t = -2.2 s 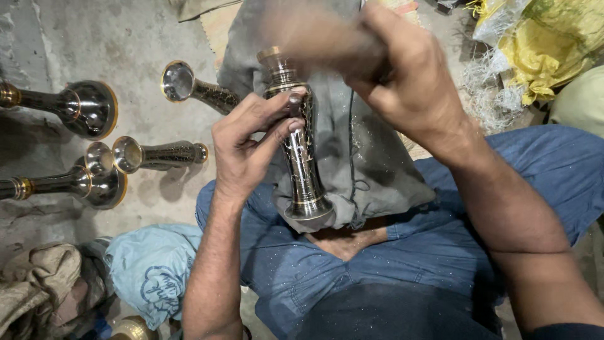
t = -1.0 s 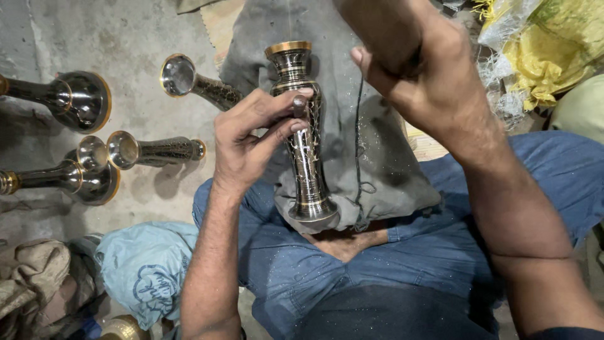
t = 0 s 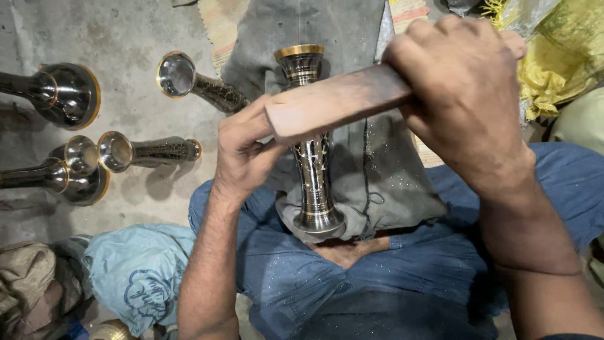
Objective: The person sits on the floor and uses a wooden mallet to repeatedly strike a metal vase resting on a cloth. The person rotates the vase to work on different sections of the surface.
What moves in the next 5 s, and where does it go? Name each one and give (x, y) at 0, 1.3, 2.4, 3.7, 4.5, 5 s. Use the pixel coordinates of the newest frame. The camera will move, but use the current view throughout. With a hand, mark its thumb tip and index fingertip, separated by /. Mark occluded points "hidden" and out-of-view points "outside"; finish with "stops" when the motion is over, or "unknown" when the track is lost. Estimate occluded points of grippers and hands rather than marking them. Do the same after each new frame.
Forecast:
wooden block mallet: (382, 87) (396, 32) (406, 46) (404, 23) outside outside
left hand: (299, 138)/(302, 110) (325, 110)/(317, 77) (324, 106)/(318, 72) (318, 101)/(310, 67) (322, 100)/(317, 68) (323, 100)/(319, 63)
right hand: (384, 85)/(400, 62) (407, 45)/(416, 5) (419, 54)/(423, 22) (415, 33)/(425, 3) (398, 37)/(423, 12) (416, 8)/outside

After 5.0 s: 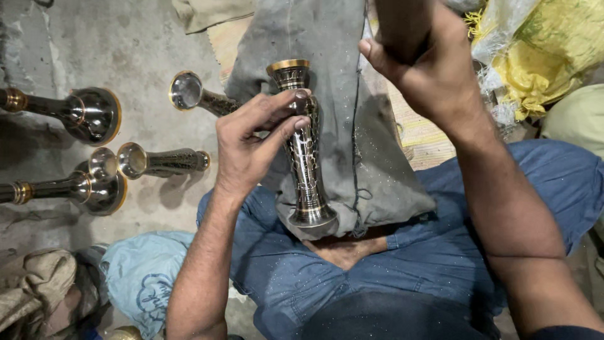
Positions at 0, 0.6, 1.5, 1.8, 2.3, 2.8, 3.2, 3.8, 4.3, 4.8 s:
wooden block mallet: (404, 24) (378, 31) (360, 71) (357, 72) (438, 16) (353, 72) (366, 47) (324, 20) outside outside
small metal chisel: (296, 107) (295, 106) hidden hidden (292, 105) (285, 96) (280, 90) (257, 94) (246, 75) (243, 84)
left hand: (300, 122)/(293, 93) (299, 120)/(293, 93) (299, 119)/(297, 96) (299, 119)/(297, 96) (297, 120)/(293, 89) (291, 122)/(288, 97) (285, 107)/(275, 77) (272, 106)/(248, 84) (266, 92)/(238, 66) (266, 90)/(240, 64)
right hand: (367, 49)/(380, 40) (360, 70)/(379, 41) (368, 73)/(376, 47) (377, 73)/(376, 52) (379, 25)/(402, 23) (375, 71)/(374, 53) (376, 50)/(379, 26) (333, 15)/outside outside outside

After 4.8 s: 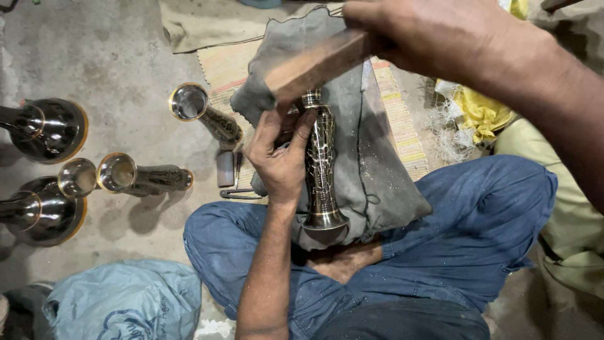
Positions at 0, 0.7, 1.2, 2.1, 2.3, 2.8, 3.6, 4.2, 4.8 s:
wooden block mallet: (351, 47) (356, 47) (356, 46) (382, 57) (356, 58) (386, 35) (422, 49) (441, 13) (421, 41)
small metal chisel: (293, 111) (296, 110) (296, 109) (304, 99) (306, 96) (349, 76) (352, 79) (356, 72) (357, 72)
engraved black metal vase with gold rim: (318, 157) (318, 157) (318, 157) (318, 157) (329, 152) (358, 134) stops
left hand: (312, 117)/(292, 95) (313, 117)/(294, 95) (312, 118)/(294, 93) (316, 120)/(298, 95) (320, 110)/(301, 83) (353, 95)/(345, 66) (355, 94)/(349, 64) (357, 93)/(355, 59) (356, 93)/(354, 60)
right hand: (365, 44)/(376, 27) (372, 49)/(377, 35) (370, 48)/(374, 33) (386, 61)/(388, 29) (347, 96)/(355, 44) (393, 60)/(400, 24) (434, 54)/(454, 28) (430, 49)/(447, 27) (426, 51)/(440, 28)

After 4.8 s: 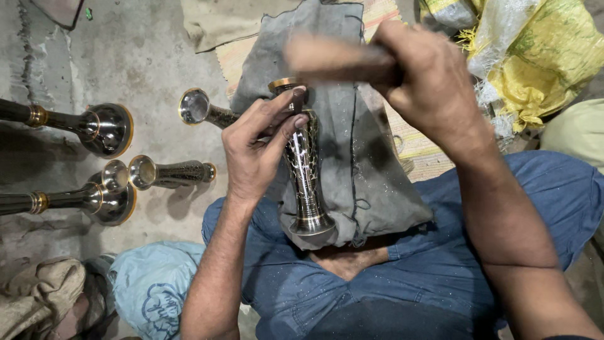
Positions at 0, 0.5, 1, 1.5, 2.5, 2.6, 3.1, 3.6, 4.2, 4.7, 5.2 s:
wooden block mallet: (361, 64) (371, 37) (360, 75) (358, 65) (298, 92) (288, 84) (330, 69) (374, 59) (363, 43) (350, 70) (364, 80)
small metal chisel: (296, 102) (297, 101) (293, 109) (295, 102) (259, 113) (255, 115) (287, 115) (289, 114) (289, 112) (289, 113) (288, 117)
left hand: (299, 120)/(290, 91) (300, 121)/(291, 91) (299, 121)/(291, 92) (298, 121)/(293, 94) (264, 116)/(251, 92) (258, 117)/(246, 94) (289, 132)/(279, 107) (291, 132)/(282, 103) stops
right hand: (369, 73)/(377, 51) (373, 74)/(380, 52) (370, 70)/(381, 52) (371, 74)/(379, 57) (298, 128)/(305, 71) (291, 130)/(303, 69) (350, 91)/(342, 53) (368, 55)/(377, 40) (364, 78)/(371, 61) (363, 84)/(377, 66) (363, 84)/(369, 59)

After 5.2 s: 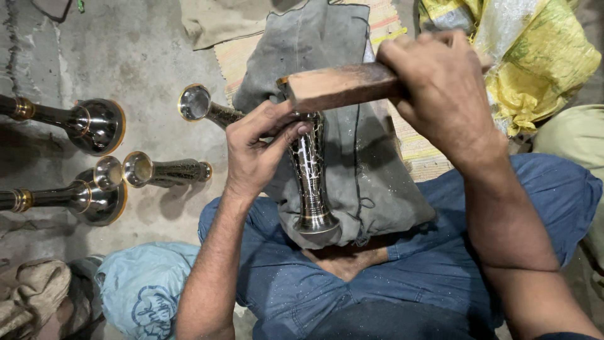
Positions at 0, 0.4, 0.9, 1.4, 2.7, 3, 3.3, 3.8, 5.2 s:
wooden block mallet: (377, 81) (371, 83) (370, 81) (370, 82) (406, 47) (387, 71) (379, 53) (380, 37) (369, 49)
small metal chisel: (300, 115) (299, 115) (299, 114) hidden (310, 103) (309, 107) (311, 98) (314, 98) (307, 95)
left hand: (306, 128)/(299, 99) (305, 127)/(300, 102) (304, 129)/(300, 100) (302, 129)/(296, 101) (314, 122)/(305, 94) (315, 120)/(307, 91) (315, 119)/(307, 92) (316, 118)/(308, 88) (312, 113)/(305, 86)
right hand: (376, 85)/(384, 61) (380, 84)/(390, 63) (375, 85)/(384, 51) (374, 83)/(377, 64) (398, 52)/(407, 22) (390, 73)/(399, 55) (383, 77)/(388, 46) (381, 75)/(386, 57) (382, 73)/(390, 49)

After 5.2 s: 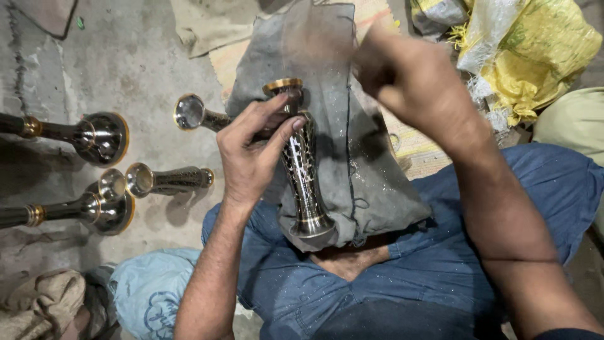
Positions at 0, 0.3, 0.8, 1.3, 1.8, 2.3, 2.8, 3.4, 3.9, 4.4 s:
wooden block mallet: (349, 55) (360, 75) (358, 64) (318, 82) (294, 95) (340, 52) (384, 42) (363, 42) (368, 21) (360, 59)
small metal chisel: (290, 106) (288, 110) (293, 106) (224, 145) (237, 185) (298, 93) (298, 90) (299, 85) (302, 84) (299, 92)
left hand: (296, 124)/(286, 97) (297, 124)/(285, 94) (297, 126)/(290, 99) (244, 143)/(228, 126) (248, 185)/(234, 172) (301, 112)/(290, 86) (304, 107)/(290, 81) (306, 105)/(293, 76) stops
right hand: (364, 78)/(370, 54) (364, 74)/(370, 54) (363, 84)/(372, 56) (325, 105)/(324, 62) (302, 136)/(289, 69) (358, 75)/(353, 33) (383, 33)/(386, 11) (373, 54)/(379, 37) (371, 55)/(376, 40) (369, 60)/(377, 40)

